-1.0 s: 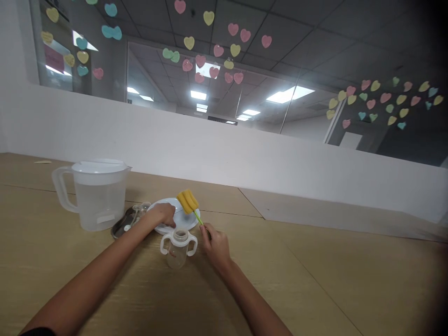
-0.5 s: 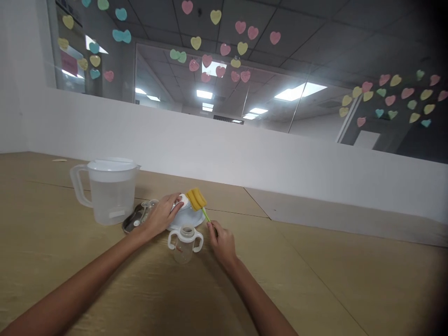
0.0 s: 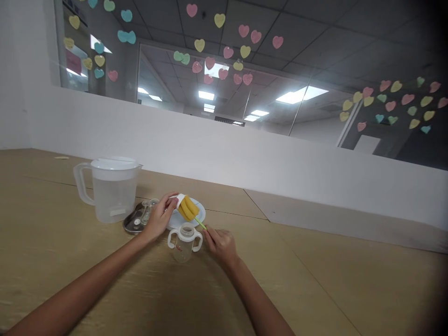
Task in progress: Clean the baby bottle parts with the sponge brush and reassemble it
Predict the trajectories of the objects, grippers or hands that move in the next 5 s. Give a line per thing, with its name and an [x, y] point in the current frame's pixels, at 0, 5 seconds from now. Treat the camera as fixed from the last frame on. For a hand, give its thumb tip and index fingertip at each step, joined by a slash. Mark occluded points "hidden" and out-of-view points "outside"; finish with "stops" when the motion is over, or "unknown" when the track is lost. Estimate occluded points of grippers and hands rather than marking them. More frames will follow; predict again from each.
white screw collar ring: [179, 200] [148, 218]

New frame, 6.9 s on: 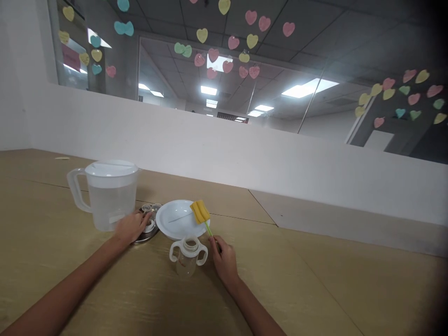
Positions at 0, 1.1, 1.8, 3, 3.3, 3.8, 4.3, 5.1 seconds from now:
yellow sponge brush with green handle: [204, 219] [213, 218] [213, 218] [193, 166] [187, 181] [179, 186] [191, 192] [212, 214]
clear baby bottle with white handles: [188, 256] [188, 256] [188, 256] [165, 171] [169, 177] [181, 182] [183, 187] [192, 205]
right hand: [212, 237]/[208, 245] [217, 237]/[215, 232] [216, 237]/[212, 233] [220, 192]/[209, 187] [217, 200]/[209, 210] [205, 199]/[202, 208] [211, 203]/[214, 215] [221, 223]/[222, 223]

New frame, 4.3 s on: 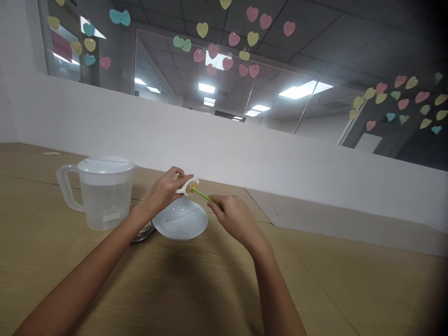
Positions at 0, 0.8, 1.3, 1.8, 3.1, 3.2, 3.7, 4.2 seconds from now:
yellow sponge brush with green handle: [200, 193] [214, 215] [213, 228] stops
clear baby bottle with white handles: [182, 186] [192, 204] [194, 261] [195, 266] stops
clear nipple with weighted straw: hidden hidden [140, 209] [140, 209] [144, 201] [144, 200] [157, 205] [167, 228]
thin wire straw brush: [182, 216] [182, 216] [182, 216] [182, 216] [187, 214] [188, 210] [189, 209] [171, 250]
left hand: [185, 190]/[195, 178] [199, 201]/[197, 176] [198, 272]/[221, 227] [194, 284]/[220, 237] [137, 209]/[141, 213] [135, 205]/[140, 209] [158, 209]/[156, 208] [167, 226]/[171, 224]
right hand: [211, 203]/[214, 214] [219, 222]/[220, 222] [210, 231]/[212, 229] [197, 211]/[198, 206] [190, 205]/[187, 205] [192, 202]/[188, 202] [202, 224]/[195, 218] [176, 297]/[166, 302]

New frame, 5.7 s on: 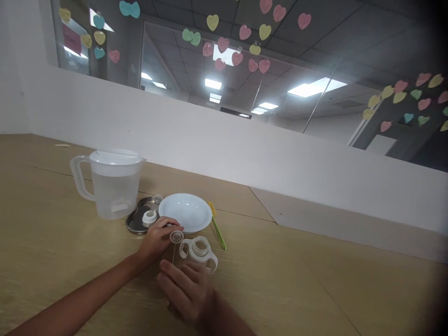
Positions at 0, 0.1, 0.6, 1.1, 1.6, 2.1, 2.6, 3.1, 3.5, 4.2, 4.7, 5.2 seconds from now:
clear nipple with weighted straw: [176, 236] [177, 237] [175, 236] [178, 243] [177, 239] [176, 207] [181, 205] [184, 214] [190, 191] [205, 225] [200, 236] [204, 243]
thin wire straw brush: [174, 255] [175, 256] [174, 254] [175, 252] [176, 250] [174, 254] [203, 206] [201, 215] [199, 219] [195, 213] stops
left hand: [178, 231]/[183, 230] [177, 231]/[184, 231] [177, 232]/[182, 231] [176, 241]/[182, 234] [178, 233]/[185, 232] [176, 204]/[180, 203] [180, 201]/[184, 203] [182, 213]/[182, 216] [194, 196]/[194, 198] [211, 233]/[211, 236] [200, 240]/[211, 237] [163, 226]/[174, 220]
right hand: [166, 295]/[159, 277] [167, 294]/[158, 284] [167, 276]/[162, 278] [168, 265]/[165, 262] [175, 261]/[169, 258] [183, 293]/[169, 301] [226, 208]/[219, 208] [215, 217]/[209, 219] [212, 220]/[210, 217] [214, 221]/[211, 221] [213, 222]/[210, 221] [213, 217]/[210, 222]

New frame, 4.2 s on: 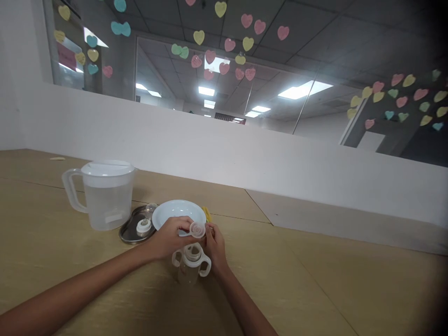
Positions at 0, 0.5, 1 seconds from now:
clear nipple with weighted straw: [197, 230] [194, 242] [199, 249]
left hand: [201, 237]/[202, 240] [192, 245]/[203, 242] [156, 233]/[168, 227]

